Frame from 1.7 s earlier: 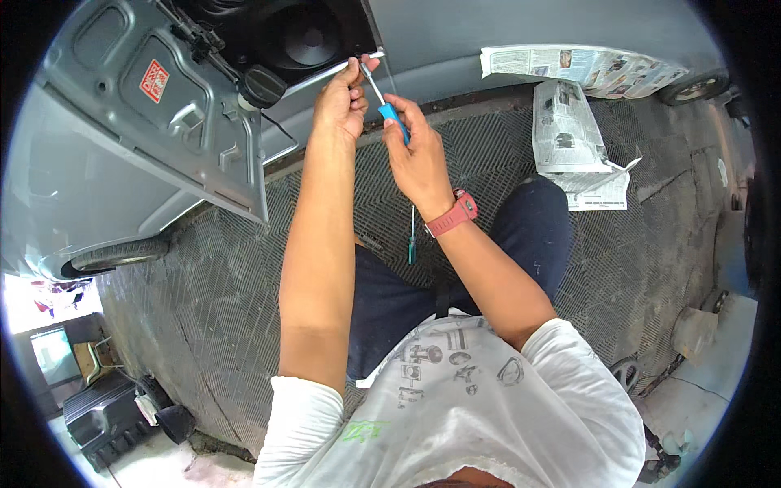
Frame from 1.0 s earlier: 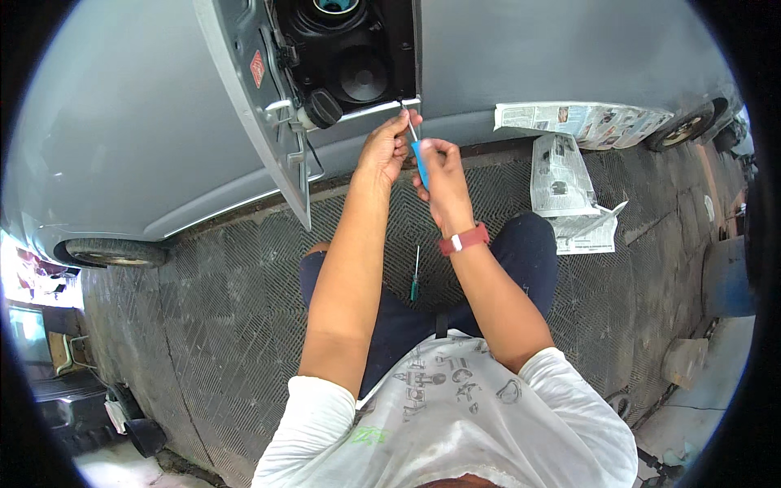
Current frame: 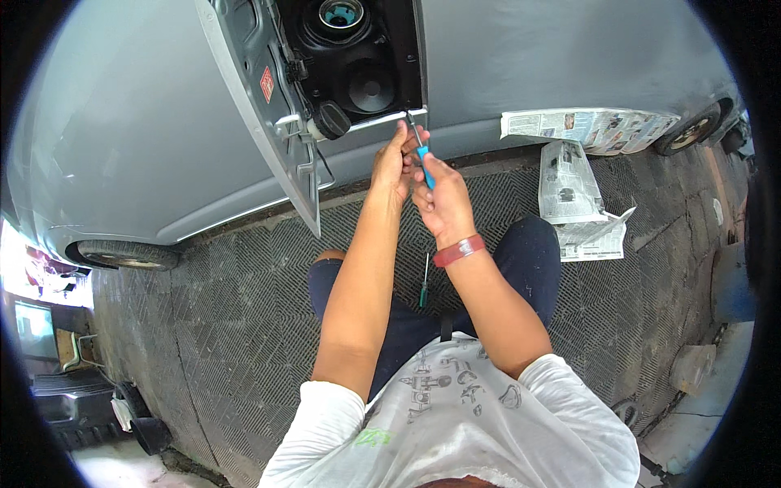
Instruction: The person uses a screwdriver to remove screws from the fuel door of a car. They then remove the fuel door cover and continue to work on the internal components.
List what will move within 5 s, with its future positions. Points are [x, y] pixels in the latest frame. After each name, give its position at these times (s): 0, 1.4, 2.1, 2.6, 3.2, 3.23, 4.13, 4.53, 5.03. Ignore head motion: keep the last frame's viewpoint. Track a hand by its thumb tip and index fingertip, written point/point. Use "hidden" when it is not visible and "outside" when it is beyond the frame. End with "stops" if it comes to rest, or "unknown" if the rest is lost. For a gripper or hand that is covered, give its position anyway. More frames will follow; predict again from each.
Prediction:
black fuel cap: [331, 120] [331, 120] [331, 120] [331, 120] [362, 97] [359, 98] [352, 98] stops
left hand: [402, 125]/[418, 131] [360, 263]/[370, 264] [362, 263]/[372, 265] [331, 158]/[355, 157] [328, 105]/[373, 118] [325, 106]/[370, 119] [311, 111]/[358, 126] [312, 109]/[360, 119] [312, 107]/[360, 115]

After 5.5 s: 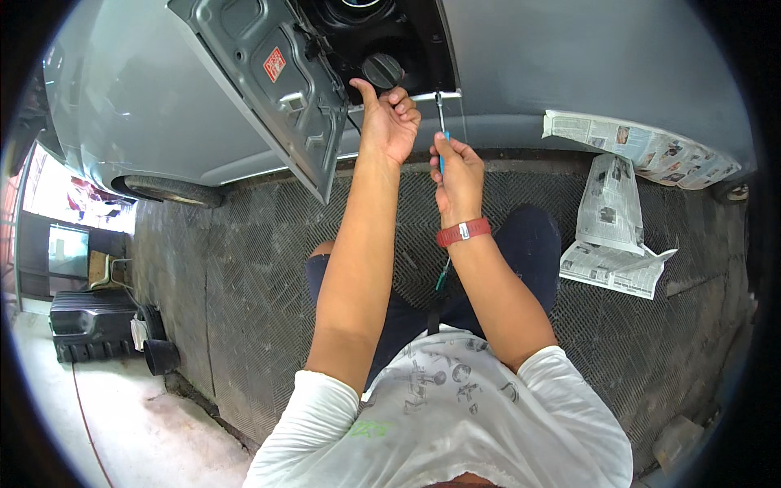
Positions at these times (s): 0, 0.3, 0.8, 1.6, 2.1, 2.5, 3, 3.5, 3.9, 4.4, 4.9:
left hand: [346, 77]/[396, 87] [348, 78]/[397, 86] [345, 85]/[392, 94] [361, 73]/[413, 69] [365, 76]/[384, 88] [369, 76]/[348, 92] [364, 84]/[344, 98] stops
right hand: [440, 132]/[440, 139] [446, 129]/[439, 136] [447, 128]/[441, 132] [448, 126]/[442, 129] [449, 123]/[441, 127] [449, 123]/[441, 127] [448, 124]/[441, 128] [443, 127]/[442, 130] [445, 130]/[444, 129] [447, 127]/[446, 124] [440, 133]/[430, 134]

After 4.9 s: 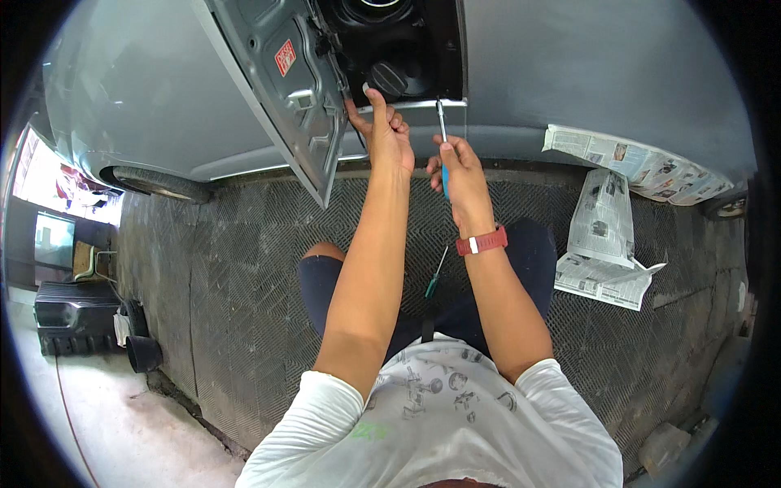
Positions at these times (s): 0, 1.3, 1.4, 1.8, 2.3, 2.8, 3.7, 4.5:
blue-handled socket screwdriver: [444, 149] hidden hidden hidden hidden hidden [462, 193] [411, 177]
black fuel cap: [387, 78] [380, 81] [381, 79] [380, 83] [380, 83] [381, 81] [363, 97] [363, 97]
left hand: [368, 91]/[349, 99] [369, 94]/[357, 102] [370, 92]/[357, 101] [366, 92]/[356, 100] [364, 94]/[355, 99] [366, 92]/[359, 97] [392, 169]/[404, 161] [290, 220]/[313, 226]
right hand: [443, 142]/[432, 142] outside outside outside outside outside [454, 198]/[452, 185] [406, 191]/[402, 166]

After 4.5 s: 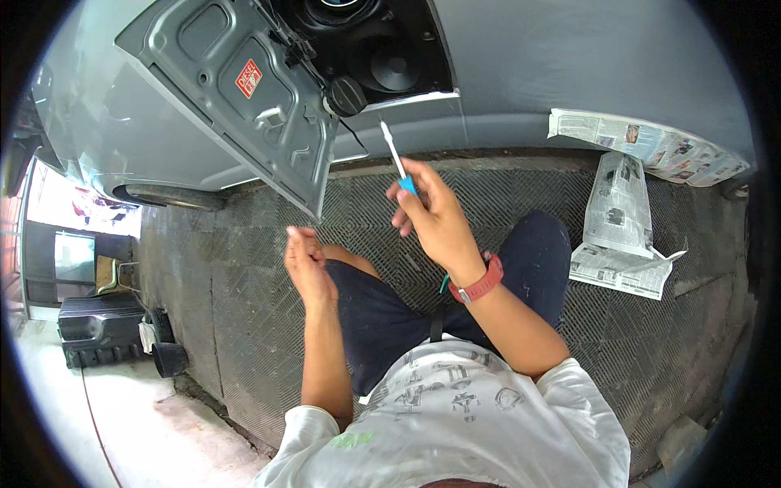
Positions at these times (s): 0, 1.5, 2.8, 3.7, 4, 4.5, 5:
blue-handled socket screwdriver: [405, 178] [335, 67] [330, 64] [353, 82] [425, 157] [414, 234] [421, 231]
left hand: [290, 229]/[314, 233] [341, 256]/[335, 262] [344, 252]/[339, 258] [342, 251]/[337, 259] [341, 255]/[335, 262] [351, 261]/[344, 266] [362, 256]/[355, 261]
right hand: [400, 193]/[396, 167] [320, 75]/[330, 71] [317, 69]/[326, 65] [316, 87]/[337, 68] [389, 145]/[403, 149] [401, 239]/[412, 237] [406, 239]/[417, 236]

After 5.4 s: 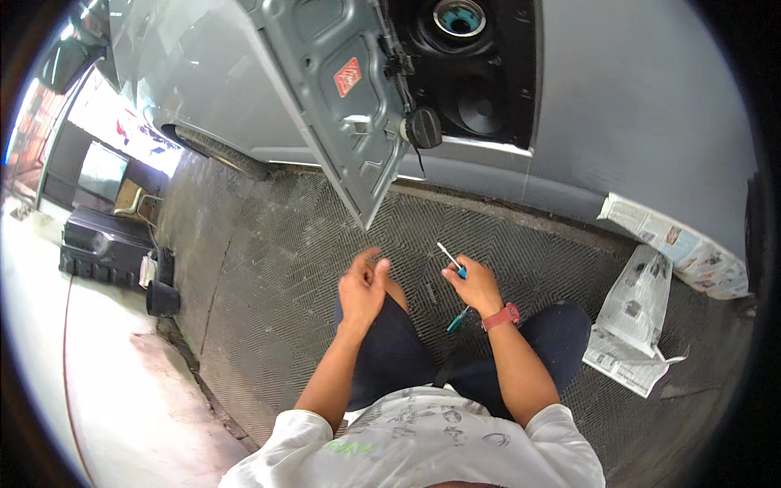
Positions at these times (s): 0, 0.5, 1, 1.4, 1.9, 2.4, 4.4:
grey fuel door with red sticker: [339, 88] [367, 98] [350, 85] [340, 83] [348, 82] stops
left hand: [386, 261]/[373, 250] [412, 222]/[389, 197] [385, 218]/[375, 220] [374, 217]/[360, 200] [386, 220]/[372, 201] [380, 219]/[367, 210] [383, 223]/[368, 244]

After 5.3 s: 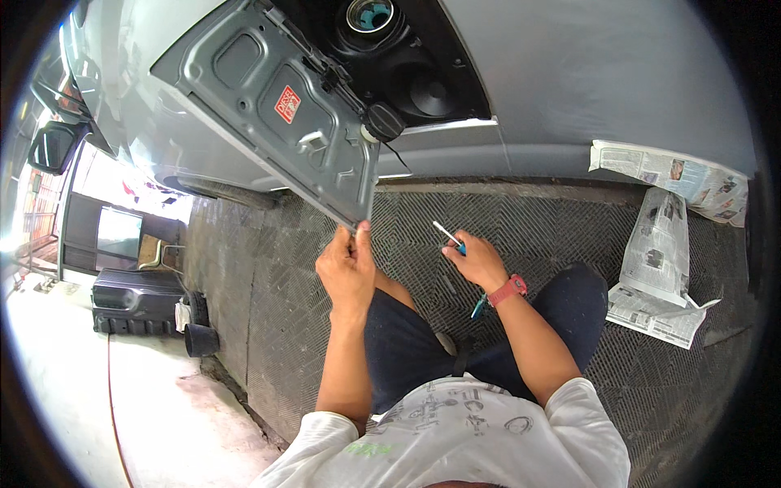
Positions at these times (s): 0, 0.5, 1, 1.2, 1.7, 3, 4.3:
blue-handled socket screwdriver: [459, 245] [425, 269] [389, 269] [394, 267] [400, 258] [394, 259] [394, 260]
black fuel cap: [382, 122] [382, 122] [384, 124] [367, 90] [356, 19] [365, 32] [357, 28]
left hand: [364, 224]/[355, 248] [438, 287]/[422, 297] [402, 277]/[389, 293] [407, 273]/[393, 287] [410, 264]/[396, 279] stops
right hand: [447, 248]/[455, 246] [421, 263]/[419, 263] [397, 131]/[410, 120] [391, 91]/[403, 72] outside outside [365, 6]/outside

